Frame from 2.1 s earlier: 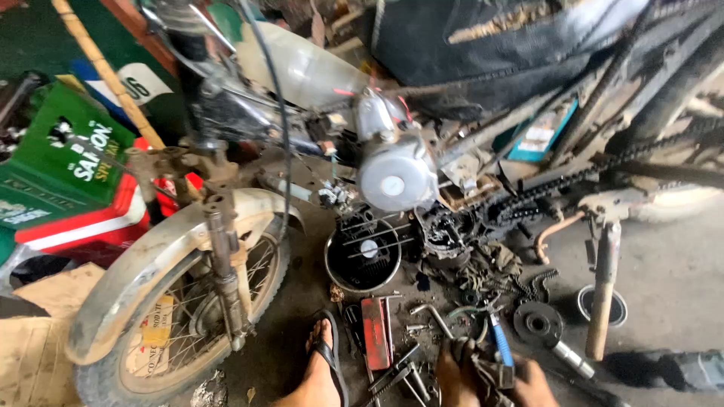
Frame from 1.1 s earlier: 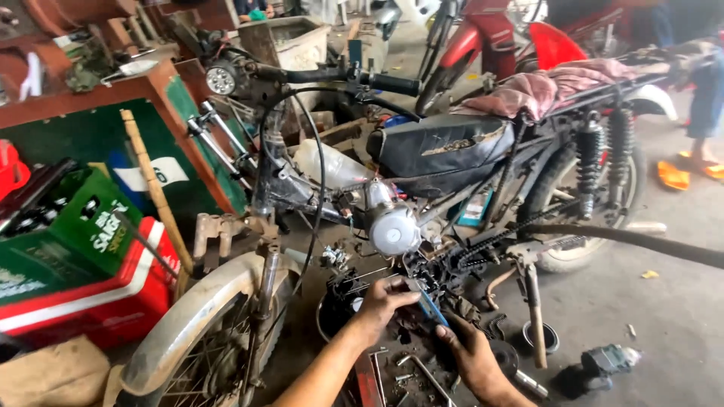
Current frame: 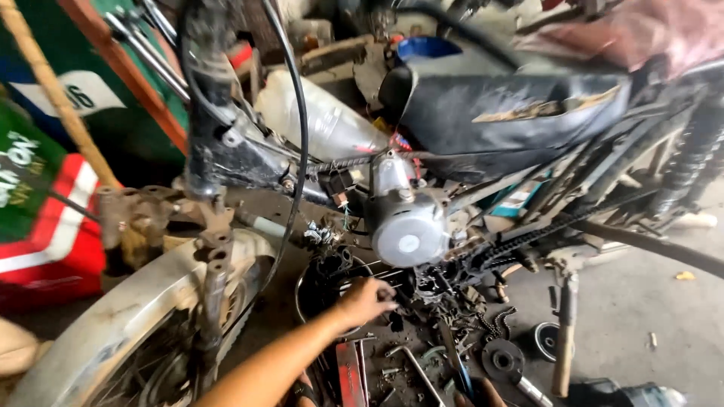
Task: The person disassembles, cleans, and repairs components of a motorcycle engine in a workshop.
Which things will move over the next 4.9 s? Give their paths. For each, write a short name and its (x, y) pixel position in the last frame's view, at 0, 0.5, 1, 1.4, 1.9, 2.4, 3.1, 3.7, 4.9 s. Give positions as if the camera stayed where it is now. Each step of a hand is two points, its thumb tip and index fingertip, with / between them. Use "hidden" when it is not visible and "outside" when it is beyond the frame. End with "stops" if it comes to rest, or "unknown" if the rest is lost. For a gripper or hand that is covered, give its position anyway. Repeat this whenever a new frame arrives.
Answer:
blue-handled scraper knife: hidden hidden (472, 300) (468, 291) (463, 289) (467, 296) (463, 298) (459, 294) (447, 283)
left hand: (395, 310)/(391, 300) (434, 273)/(432, 269) (434, 262)/(431, 259) (440, 266)/(436, 258) (433, 265)/(432, 256) (460, 305)/(462, 311) (457, 303)/(464, 312) (451, 303)/(458, 306) (426, 271)/(418, 259)

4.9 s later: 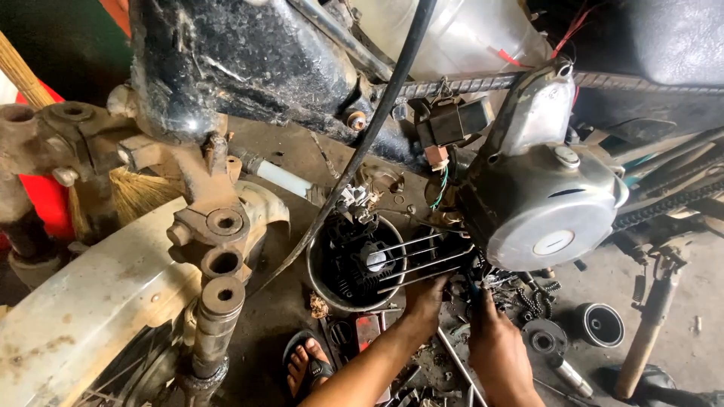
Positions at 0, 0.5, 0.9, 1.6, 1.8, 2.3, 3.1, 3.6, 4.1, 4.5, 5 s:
blue-handled scraper knife: (480, 288) (492, 304) (485, 295) (487, 298) (497, 293) (501, 301) (488, 277) (472, 290) (460, 303) (499, 324) (519, 325)
thin cylinder gasket: hidden hidden hidden hidden hidden hidden (457, 256) (443, 257) (421, 261) (377, 271) (374, 276)
left hand: (453, 271)/(438, 255) (458, 269)/(450, 265) (455, 269)/(452, 263) (451, 271)/(448, 266) (450, 270)/(451, 266) (449, 269)/(447, 264) (465, 270)/(460, 257) (452, 269)/(455, 268) (420, 282)/(423, 279) (384, 294)/(389, 288) (390, 286)/(380, 288)
right hand: (476, 321)/(484, 289) (494, 335)/(509, 309) (486, 316)/(495, 294) (489, 319)/(493, 295) (495, 314)/(501, 290) (500, 325)/(511, 300) (494, 295)/(495, 284) (471, 309)/(474, 283) (467, 336)/(472, 301) (500, 351)/(510, 328) (514, 351)/(524, 328)

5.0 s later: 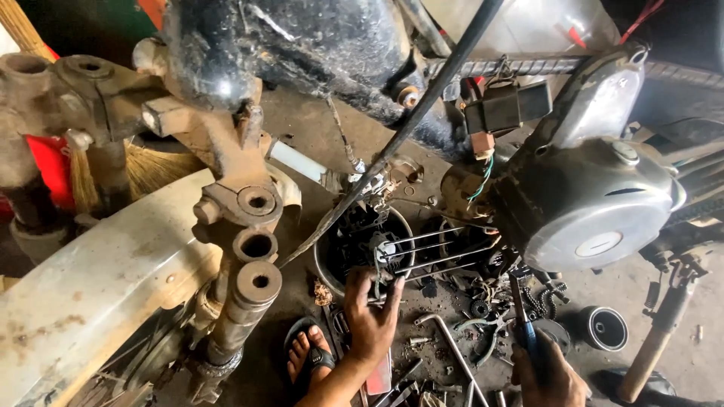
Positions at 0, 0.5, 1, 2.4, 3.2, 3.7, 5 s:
blue-handled scraper knife: (525, 326) (535, 340) (541, 350) (474, 284) (480, 288) (465, 295) (456, 286)
thin cylinder gasket: (382, 269) (377, 274) (396, 324) hidden hidden hidden hidden
left hand: (399, 280)/(388, 282) (371, 277)/(380, 269) (399, 333)/(398, 319) (410, 270)/(422, 241) (410, 272)/(423, 244) (407, 273)/(421, 240) (405, 281)/(409, 254)
right hand: (519, 351)/(530, 329) (546, 370)/(552, 343) (542, 385)/(547, 366) (489, 329)/(477, 282) (492, 338)/(476, 296) (480, 337)/(466, 298) (468, 334)/(455, 288)

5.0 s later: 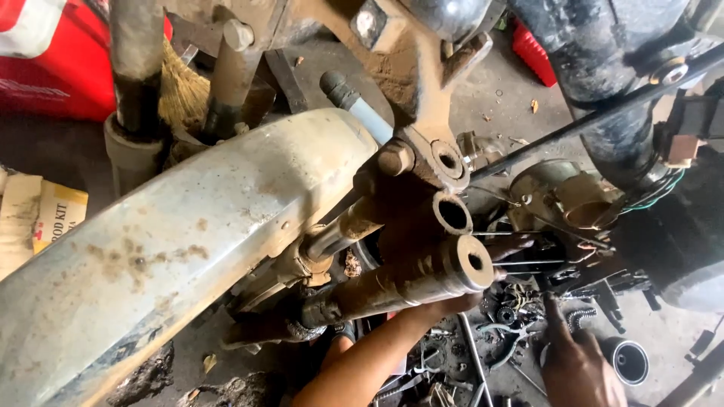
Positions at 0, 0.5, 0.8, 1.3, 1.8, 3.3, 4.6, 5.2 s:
blue-handled scraper knife: (545, 292) (541, 291) (538, 292) (535, 283) (538, 286) (503, 306) (511, 287) (505, 287)
left hand: (502, 275)/(509, 248) (497, 274)/(491, 262) (503, 277)/(514, 245) (496, 277)/(490, 263) (504, 278)/(517, 247) (504, 281)/(526, 249) stops
right hand: (547, 341)/(545, 293) (545, 345)/(541, 294) (553, 346)/(538, 295) (547, 336)/(539, 289) (561, 343)/(541, 296) (491, 305)/(494, 301) (507, 280)/(506, 279) (523, 285)/(504, 270)

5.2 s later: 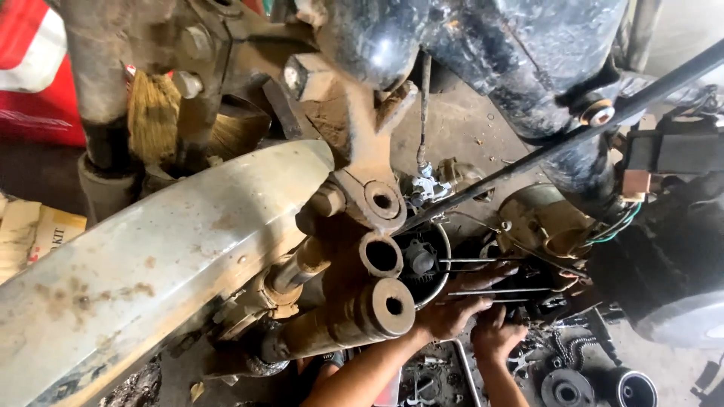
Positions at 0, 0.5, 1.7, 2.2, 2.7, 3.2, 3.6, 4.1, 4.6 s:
blue-handled scraper knife: (500, 311) (497, 310) (478, 378) outside outside (427, 406) outside (480, 387) (487, 318)
dirty grey rag: hidden hidden hidden outside (409, 386) (401, 385) (408, 393) stops
left hand: (485, 302)/(509, 269) (487, 303)/(512, 270) (471, 315)/(474, 288) (405, 399)/(408, 386) (425, 378)/(421, 381) (421, 368)/(414, 359) (428, 390)/(427, 366) (444, 356)/(431, 318) (482, 298)/(485, 266)
right hand: (519, 310)/(499, 293) (494, 298)/(486, 312) (463, 384)/(461, 387) outside outside outside outside (461, 399)/(457, 401) (475, 319)/(473, 321)

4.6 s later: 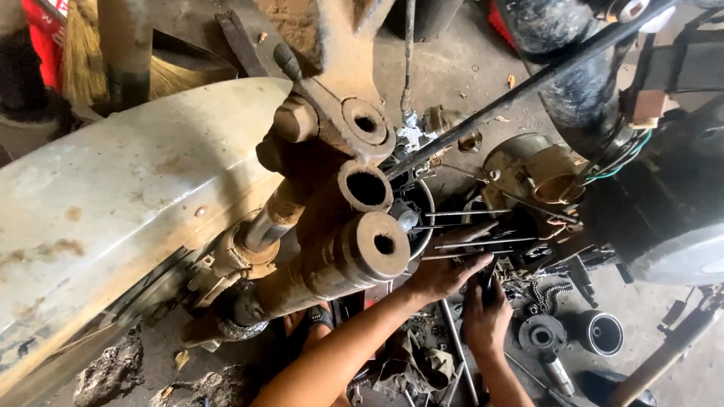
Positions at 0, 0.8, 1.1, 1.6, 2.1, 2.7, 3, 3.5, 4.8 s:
blue-handled scraper knife: (489, 280) (490, 263) (490, 262) hidden hidden hidden hidden (482, 285) (512, 317)
left hand: (490, 259)/(493, 225) (483, 246)/(492, 226) (477, 246)/(485, 237) (477, 248)/(487, 231) (478, 244)/(496, 225) (479, 243)/(493, 228) (481, 244)/(499, 224) (480, 249)/(498, 227) (483, 272)/(500, 240)
right hand: (476, 281)/(473, 284) (487, 252)/(478, 254) (486, 253)/(478, 253) (492, 249)/(480, 253) (488, 249)/(480, 250) (487, 252)/(477, 257) (489, 246)/(480, 247) (469, 277)/(481, 269) (497, 330)/(512, 306)

